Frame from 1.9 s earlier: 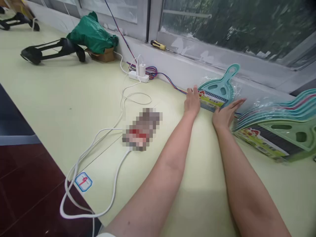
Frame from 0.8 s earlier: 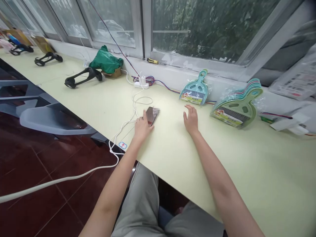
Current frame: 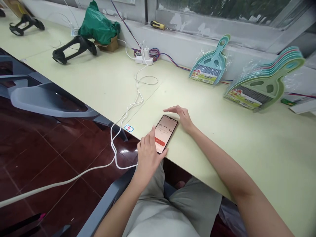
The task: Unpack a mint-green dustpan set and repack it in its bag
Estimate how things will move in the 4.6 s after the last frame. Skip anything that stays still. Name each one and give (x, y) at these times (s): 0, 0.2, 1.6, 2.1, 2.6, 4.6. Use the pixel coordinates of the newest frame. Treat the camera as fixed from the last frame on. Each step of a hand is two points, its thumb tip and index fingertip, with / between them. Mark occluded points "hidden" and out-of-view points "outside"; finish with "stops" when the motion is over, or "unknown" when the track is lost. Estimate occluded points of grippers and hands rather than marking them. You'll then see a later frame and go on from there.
smartphone: (164, 134) (163, 133) (165, 102) (164, 90) stops
mint-green dustpan: (257, 89) (257, 89) (257, 89) (247, 88) (226, 112) (266, 113)
mint-green hand brush: (254, 92) (254, 92) (254, 92) (244, 90) (224, 113) (265, 114)
colorful paper label: (244, 99) (244, 99) (244, 99) (239, 96) (224, 124) (274, 124)
clear plastic bag: (256, 88) (256, 88) (256, 88) (247, 88) (228, 113) (171, 83)
left hand: (165, 147)/(154, 126) (165, 146)/(154, 126) (165, 114)/(158, 95) (204, 107)/(207, 98) (222, 110)/(217, 110) (190, 84)/(188, 83)
right hand: (180, 105)/(165, 111) (180, 105)/(165, 111) (237, 109)/(245, 99) (253, 107)/(258, 107) (250, 126)/(255, 120) (270, 127)/(277, 123)

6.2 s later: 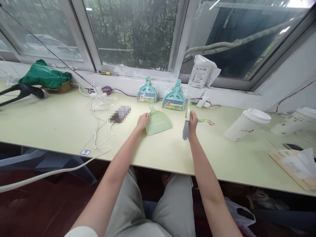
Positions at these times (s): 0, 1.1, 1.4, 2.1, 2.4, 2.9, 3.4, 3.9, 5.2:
mint-green dustpan: (158, 122) (174, 133) (172, 132) (169, 122) (159, 117) (155, 117) (150, 115) (154, 115) (166, 118)
mint-green hand brush: hidden (175, 135) (173, 135) (170, 127) (159, 120) (156, 119) (152, 117) (156, 117) (166, 119)
colorful paper label: (206, 122) (206, 122) (206, 122) (206, 122) (198, 119) (178, 123) (178, 123) (180, 123) (168, 121)
left hand: (151, 116)/(151, 119) (163, 127)/(164, 128) (162, 127)/(164, 126) (169, 124)/(168, 119) (155, 115)/(154, 113) (151, 115)/(150, 114) (147, 114)/(145, 112) (152, 116)/(149, 113) (155, 114)/(154, 112)

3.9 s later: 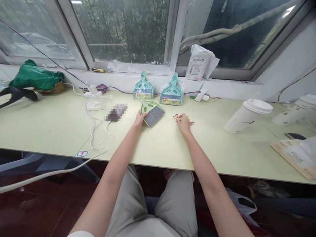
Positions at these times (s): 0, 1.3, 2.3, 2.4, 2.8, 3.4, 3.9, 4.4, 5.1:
mint-green dustpan: (151, 111) (163, 114) (165, 112) (166, 112) (176, 109) (166, 117) (160, 117) (162, 110) (163, 108)
mint-green hand brush: (153, 114) (163, 115) (166, 113) (167, 113) (176, 110) (168, 117) (161, 117) (162, 111) (164, 109)
colorful paper label: (178, 118) (165, 117) (168, 115) (169, 114) (179, 112) (173, 117) (164, 118) (164, 113) (165, 111)
clear plastic bag: (98, 104) (98, 104) (101, 93) (117, 106) (150, 122) (143, 112) (137, 110) (144, 101) (157, 104)
left hand: (149, 112)/(146, 110) (151, 111)/(150, 108) (111, 93)/(110, 91) (126, 95)/(124, 91) (148, 122)/(146, 113) (144, 114)/(145, 115) (145, 110)/(146, 111) (141, 104)/(130, 100) (158, 112)/(160, 111)
right hand: (178, 120)/(179, 118) (166, 119)/(168, 116) (168, 117)/(171, 114) (169, 117)/(172, 114) (177, 115)/(181, 112) (175, 119)/(174, 114) (166, 119)/(166, 117) (165, 116)/(166, 114) (166, 114)/(168, 111)

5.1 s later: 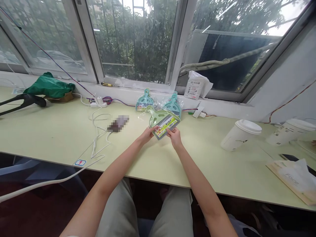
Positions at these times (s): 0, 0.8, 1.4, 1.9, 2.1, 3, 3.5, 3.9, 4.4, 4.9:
mint-green dustpan: (163, 122) (166, 121) (159, 124) (159, 127) (159, 128) (158, 128) (165, 130) (166, 127) (162, 128) (160, 127)
mint-green hand brush: (164, 123) (166, 122) (159, 125) (159, 128) (159, 129) (158, 128) (165, 131) (166, 128) (162, 129) (160, 127)
colorful paper label: (165, 126) (167, 125) (160, 125) (159, 128) (160, 129) (159, 127) (167, 129) (166, 127) (162, 129) (160, 129)
clear plastic bag: (158, 118) (165, 120) (158, 124) (159, 127) (159, 128) (158, 128) (165, 130) (166, 127) (162, 128) (160, 127)
left hand: (158, 126)/(160, 124) (162, 127)/(162, 124) (152, 127)/(154, 125) (151, 127)/(154, 126) (151, 128)/(154, 128) (149, 124)/(152, 123) (160, 142)/(164, 132) (160, 133)/(162, 130) (155, 129)/(153, 123) (153, 132)/(146, 122)
right hand: (166, 128)/(168, 126) (169, 125)/(171, 125) (174, 130)/(170, 127) (173, 131)/(170, 127) (174, 132)/(170, 129) (171, 130)/(167, 128) (178, 126)/(175, 125) (175, 129)/(176, 123) (171, 131)/(170, 132) unknown

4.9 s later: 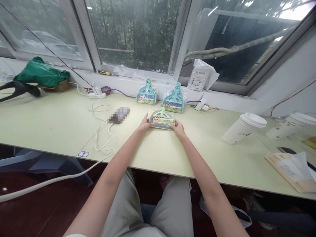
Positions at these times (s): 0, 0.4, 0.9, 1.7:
mint-green dustpan: (162, 119) (151, 106) (146, 95) (145, 95)
mint-green hand brush: (162, 120) (151, 108) (146, 97) (145, 97)
colorful paper label: (162, 121) (151, 111) (146, 100) (145, 103)
clear plastic bag: (162, 119) (151, 106) (146, 95) (145, 95)
left hand: (155, 124)/(148, 114) (142, 112)/(139, 106) (140, 108)/(138, 105) (148, 109)/(148, 110)

